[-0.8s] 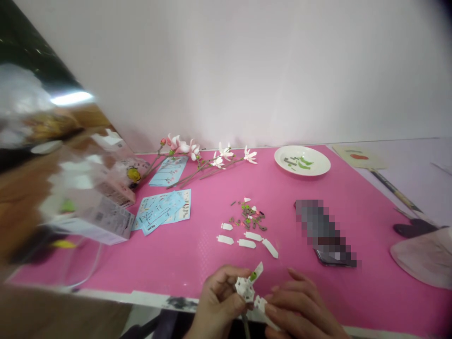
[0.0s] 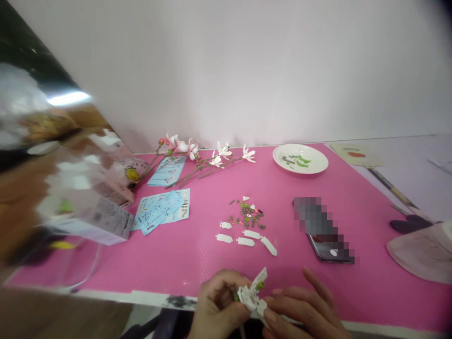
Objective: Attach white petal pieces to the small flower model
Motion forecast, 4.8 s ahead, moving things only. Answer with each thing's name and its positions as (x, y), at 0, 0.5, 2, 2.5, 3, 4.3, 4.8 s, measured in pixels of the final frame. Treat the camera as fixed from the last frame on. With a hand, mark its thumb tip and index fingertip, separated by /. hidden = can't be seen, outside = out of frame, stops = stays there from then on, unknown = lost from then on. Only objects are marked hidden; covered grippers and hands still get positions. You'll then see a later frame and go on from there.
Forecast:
small white flower model with stem: (249, 297) (251, 299) (253, 302) (255, 304) (258, 310) (267, 322) (250, 295)
long white petal piece: (263, 310) (264, 312) hidden hidden hidden (285, 338) (267, 296)
left hand: (250, 307)/(247, 288) (251, 309)/(249, 291) (256, 312)/(252, 295) (258, 315)/(255, 299) (255, 325)/(254, 301) (262, 328)/(264, 320) (241, 297)/(250, 301)

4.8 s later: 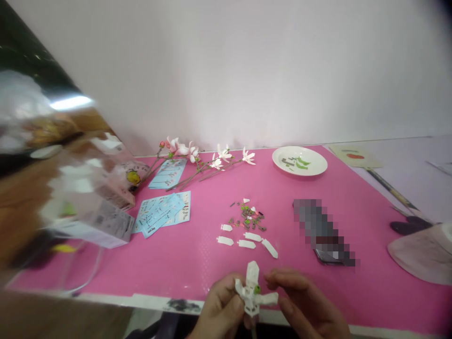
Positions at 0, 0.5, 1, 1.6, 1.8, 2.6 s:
small white flower model with stem: (251, 298) (244, 292) (206, 262) (216, 272) (223, 279) (215, 269)
long white petal piece: (268, 299) (261, 296) (215, 261) (230, 271) (237, 276) (228, 269)
left hand: (242, 299)/(251, 303) (235, 295)/(241, 291) (198, 262)/(209, 274) (208, 276)/(220, 273) (214, 287)/(224, 278) (208, 269)/(221, 278)

